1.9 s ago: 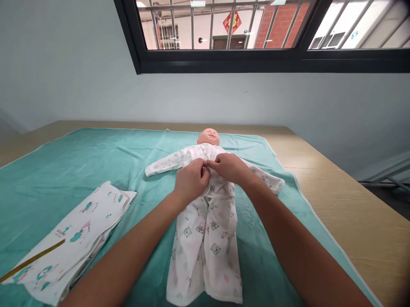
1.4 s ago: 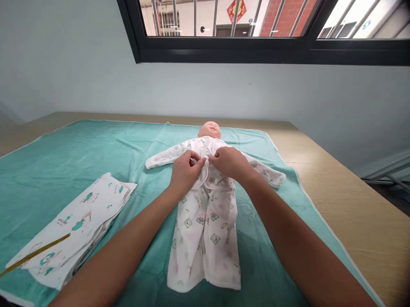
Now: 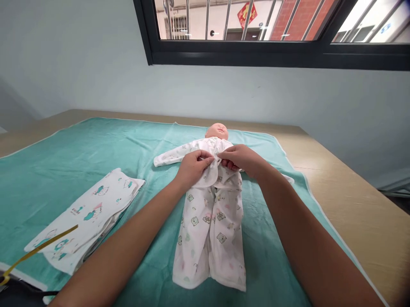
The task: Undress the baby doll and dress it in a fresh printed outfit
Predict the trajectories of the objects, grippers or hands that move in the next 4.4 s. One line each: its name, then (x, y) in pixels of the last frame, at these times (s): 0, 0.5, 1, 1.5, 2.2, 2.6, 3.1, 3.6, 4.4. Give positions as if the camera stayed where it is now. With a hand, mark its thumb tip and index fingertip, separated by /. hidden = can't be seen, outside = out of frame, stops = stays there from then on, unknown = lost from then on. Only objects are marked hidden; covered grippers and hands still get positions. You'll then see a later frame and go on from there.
left hand: (214, 158)/(212, 161) (222, 155)/(222, 157) (220, 154)/(218, 156) (220, 153)/(217, 158) (213, 156)/(214, 154) (208, 156)/(215, 154) (221, 147)/(219, 151) (220, 145)/(218, 150) (224, 143)/(220, 151)
right hand: (218, 157)/(223, 163) (220, 150)/(229, 159) (221, 151)/(225, 160) (217, 157)/(220, 158) (220, 157)/(223, 159) (227, 143)/(228, 150) (226, 147)/(228, 154) (226, 145)/(224, 151) (225, 149)/(222, 147)

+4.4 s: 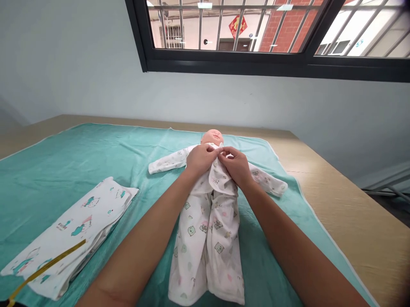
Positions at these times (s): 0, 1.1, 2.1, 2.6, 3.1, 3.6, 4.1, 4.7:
left hand: (220, 150)/(216, 157) (212, 149)/(212, 148) (208, 143)/(211, 147) (209, 145)/(211, 145) (211, 142)/(214, 144) (211, 143)/(216, 144) (211, 143)/(214, 145) (213, 140)/(214, 146)
right hand: (221, 155)/(217, 153) (219, 155)/(216, 155) (222, 145)/(223, 153) (212, 146)/(217, 153) (219, 144)/(220, 148) (216, 145)/(215, 145) (215, 145)/(213, 144) (212, 145)/(212, 146)

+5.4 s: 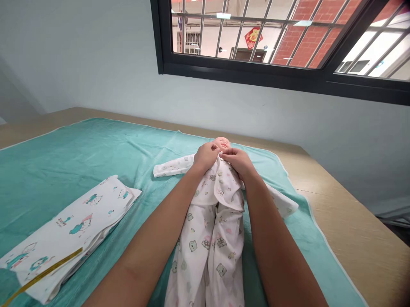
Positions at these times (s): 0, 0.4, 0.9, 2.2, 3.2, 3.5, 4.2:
left hand: (219, 150)/(219, 153) (219, 152)/(219, 151) (215, 154)/(219, 152) (218, 155)/(219, 160) (215, 152)/(225, 149) (214, 153)/(219, 157) (195, 153)/(199, 151)
right hand: (219, 155)/(221, 155) (220, 156)/(221, 155) (223, 155)/(221, 156) (223, 154)/(225, 158) (229, 148)/(226, 150) (226, 149)/(224, 156) (195, 171)/(199, 165)

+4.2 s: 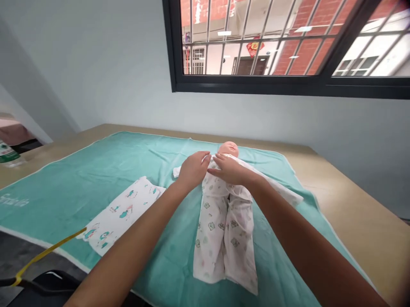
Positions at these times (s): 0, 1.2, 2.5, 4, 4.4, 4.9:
white printed baby shirt: (224, 171) (232, 179) (227, 175) (232, 177) (235, 181) (235, 181)
white printed baby pants: (225, 234) (225, 229) (226, 245) stops
left hand: (210, 155)/(212, 154) (193, 251)/(206, 234) (195, 173)/(194, 164) (214, 193)/(214, 196) (228, 199)/(234, 192) (249, 196)/(249, 181)
right hand: (210, 169)/(212, 165) (244, 278)/(236, 269) (266, 186)/(268, 181) (250, 202)/(247, 207) (246, 211)/(246, 210) (260, 212)/(260, 215)

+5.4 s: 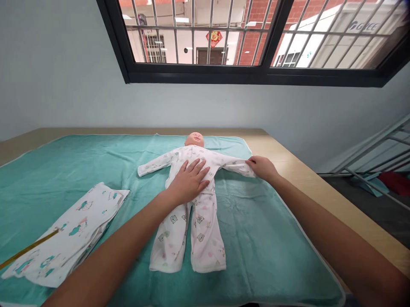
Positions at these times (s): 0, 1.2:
left hand: (208, 181)/(210, 168) (150, 170)/(152, 160)
right hand: (248, 162)/(247, 166) (236, 177)/(234, 160)

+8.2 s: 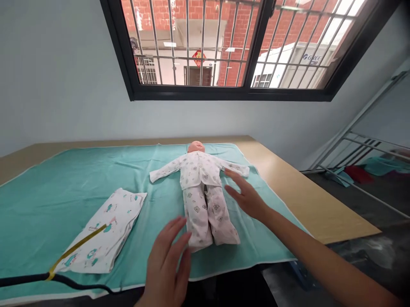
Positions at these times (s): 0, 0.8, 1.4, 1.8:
right hand: (227, 186)/(223, 171) (219, 170)/(214, 163) (228, 164)/(227, 163) (232, 163)/(230, 165)

